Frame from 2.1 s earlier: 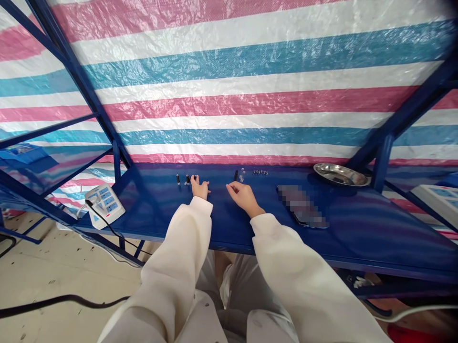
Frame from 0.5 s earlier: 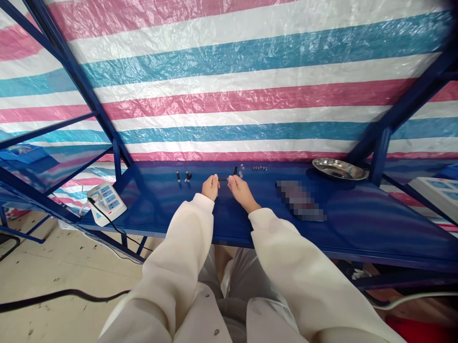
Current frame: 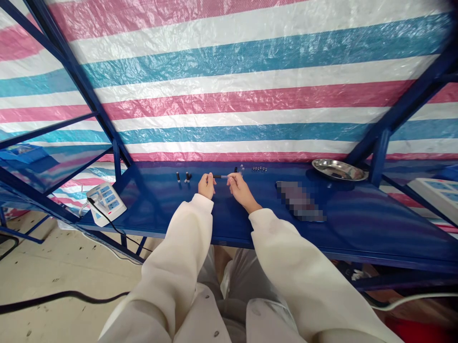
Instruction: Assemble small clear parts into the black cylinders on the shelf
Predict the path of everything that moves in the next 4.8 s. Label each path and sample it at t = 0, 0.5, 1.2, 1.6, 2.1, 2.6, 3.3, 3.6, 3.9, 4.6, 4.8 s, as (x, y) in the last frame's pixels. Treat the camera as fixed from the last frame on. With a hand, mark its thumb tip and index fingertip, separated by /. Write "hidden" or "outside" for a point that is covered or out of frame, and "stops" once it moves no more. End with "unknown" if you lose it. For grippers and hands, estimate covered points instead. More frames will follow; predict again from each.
small black cylinder: (217, 177) (215, 177) (235, 178) stops
small black cylinder: (190, 176) (190, 176) (190, 176) (190, 176) (190, 176) (190, 176) (191, 176) (209, 176) (225, 178) (220, 177) (220, 172)
small clear cap: (224, 177) (223, 181) hidden hidden (241, 177) stops
small clear cap: hidden hidden hidden hidden hidden hidden hidden (213, 175) (217, 176) (226, 178) (227, 180)
left hand: (212, 172)/(213, 182) (212, 172)/(212, 178) (219, 178)/(218, 182) (218, 180)/(219, 184) (213, 179)/(215, 182) (201, 176)/(183, 169) (197, 174)/(191, 173) (208, 170)/(208, 174) (225, 181)/(224, 178) (224, 177)/(221, 177) (225, 171)/(222, 172)
right hand: (230, 178)/(227, 178) (227, 184)/(226, 186) (233, 183)/(235, 184) (235, 181)/(236, 183) (240, 181)/(241, 182) (241, 183)/(245, 182) (236, 179)/(241, 189) (228, 179)/(231, 186) (231, 176)/(231, 186) (227, 181)/(226, 180) (229, 183)/(228, 184)

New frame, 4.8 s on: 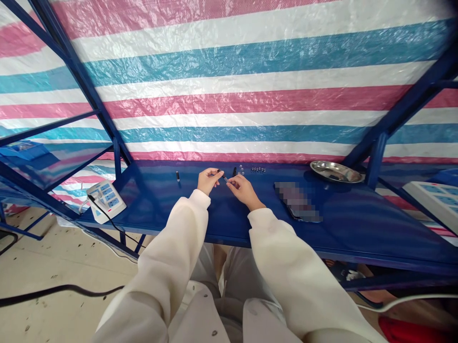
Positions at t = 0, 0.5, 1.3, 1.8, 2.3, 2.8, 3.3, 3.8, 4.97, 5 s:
small black cylinder: (219, 171) (231, 179) stops
small black cylinder: (187, 176) (187, 176) (187, 176) (200, 176) (209, 176) (219, 182) (213, 177) (219, 182) (233, 184) (233, 184)
small clear cap: (226, 180) (242, 182) stops
small clear cap: (187, 181) (187, 181) (187, 181) hidden hidden hidden (219, 183) (238, 185) (242, 185) (242, 185)
left hand: (224, 171)/(221, 172) (233, 182)/(231, 182) (236, 185)/(232, 184) (202, 179)/(198, 175) (208, 179)/(208, 180) (222, 183)/(220, 185) (217, 177)/(215, 178) (222, 184)/(220, 183) (209, 176)/(205, 160) (204, 172)/(201, 156)
right hand: (228, 183)/(227, 183) (242, 185)/(241, 186) (241, 186)/(241, 186) (236, 185)/(239, 191) (222, 187)/(224, 191) (222, 185)/(219, 182) (222, 187)/(220, 186) (238, 189)/(237, 188) (241, 189)/(246, 190) (242, 189)/(246, 190)

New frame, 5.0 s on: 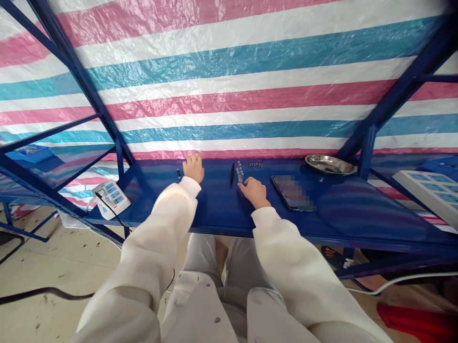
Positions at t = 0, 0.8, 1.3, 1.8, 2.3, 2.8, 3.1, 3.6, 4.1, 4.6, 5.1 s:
small black cylinder: (179, 173) (199, 169) (217, 166) (219, 171) (213, 171) (214, 172) (213, 174) (221, 179) (230, 181) stops
small clear cap: hidden hidden hidden hidden (219, 171) (220, 173) (218, 178) (240, 183) stops
left hand: (204, 169)/(201, 154) (188, 171)/(189, 173) (214, 161)/(215, 164) (216, 168)/(215, 168) (207, 167)/(208, 174) (211, 168)/(209, 168) (211, 170)/(209, 173) (225, 181)/(223, 180) (233, 182)/(233, 182) (233, 186)/(227, 180) (230, 184)/(232, 178)
right hand: (240, 184)/(244, 185) (228, 179)/(230, 183) (225, 160)/(224, 175) (227, 166)/(227, 177) (225, 169)/(226, 175) (225, 174)/(224, 173) (220, 180)/(218, 179) (242, 185)/(241, 183) stops

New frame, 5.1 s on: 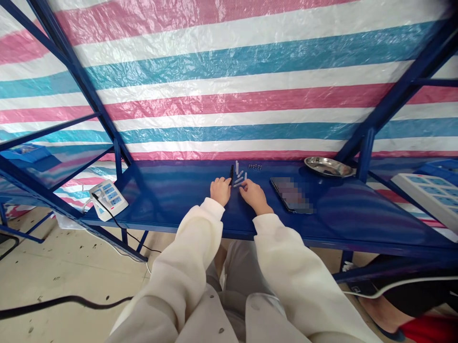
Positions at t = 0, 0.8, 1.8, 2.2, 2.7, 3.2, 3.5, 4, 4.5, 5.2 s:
small black cylinder: (230, 183) (216, 176) (210, 171) (209, 170) (209, 172) (208, 173) (210, 174) stops
small clear cap: (237, 165) (237, 165) (241, 163) (216, 169) (216, 172) (217, 173) (218, 173) (219, 172) (218, 171) (218, 175)
left hand: (230, 186)/(231, 180) (214, 176)/(212, 176) (206, 171)/(204, 173) (205, 170)/(203, 172) (205, 171)/(203, 173) (204, 172)/(203, 174) (206, 173)/(204, 175) (207, 173)/(205, 174) (207, 171)/(205, 174) (219, 178)/(217, 176)
right hand: (242, 188)/(241, 186) (254, 177)/(251, 176) (245, 170)/(247, 171) (223, 175)/(223, 176) (224, 176)/(224, 176) (224, 176)/(223, 176) (226, 175)/(224, 175) (227, 174)/(226, 173) (226, 175)/(225, 175) (221, 177)/(219, 179)

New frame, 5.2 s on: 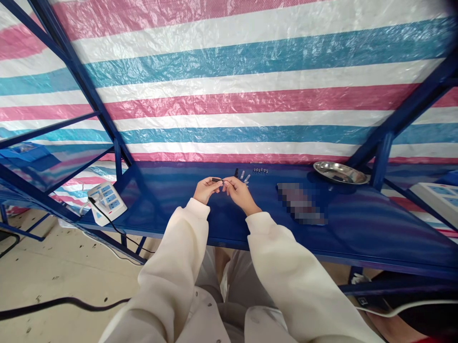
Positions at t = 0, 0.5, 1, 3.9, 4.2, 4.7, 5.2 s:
small black cylinder: (235, 184) (235, 184) (235, 184) (235, 184) (234, 184) (233, 184) (217, 174)
small black cylinder: (217, 180) (214, 173) (188, 175) stops
small clear cap: (223, 181) (212, 170) (189, 171) stops
left hand: (223, 182)/(221, 181) (220, 179)/(216, 180) (190, 179)/(189, 178) (215, 181)/(218, 180) (231, 191)/(237, 180) (231, 187)/(232, 188) (214, 175)/(211, 175)

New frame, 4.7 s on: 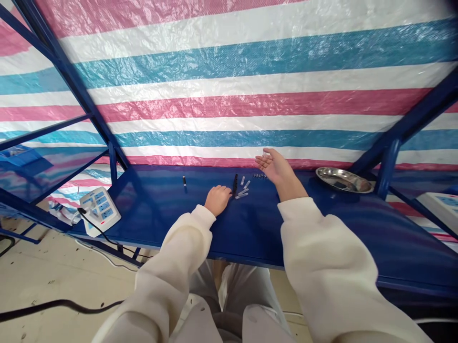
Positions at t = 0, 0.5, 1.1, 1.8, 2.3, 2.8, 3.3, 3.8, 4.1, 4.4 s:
small black cylinder: (232, 191) (215, 181) (215, 184) (215, 185) (217, 184) (220, 185) (220, 188) (219, 188) (216, 189) (202, 182)
left hand: (231, 194)/(231, 195) (212, 183)/(210, 182) (213, 185)/(211, 184) (213, 186)/(211, 185) (215, 186)/(212, 184) (217, 186)/(214, 185) (218, 187)/(216, 186) (217, 186)/(214, 185) (217, 189)/(214, 188) (177, 175)/(179, 180)
right hand: (263, 148)/(264, 155) (226, 175)/(234, 171) (222, 184)/(229, 175) (224, 183)/(229, 175) (233, 181)/(234, 176) (235, 182)/(236, 177) (226, 189)/(226, 177) (223, 190)/(222, 182) (215, 193)/(214, 194) (199, 187)/(199, 188)

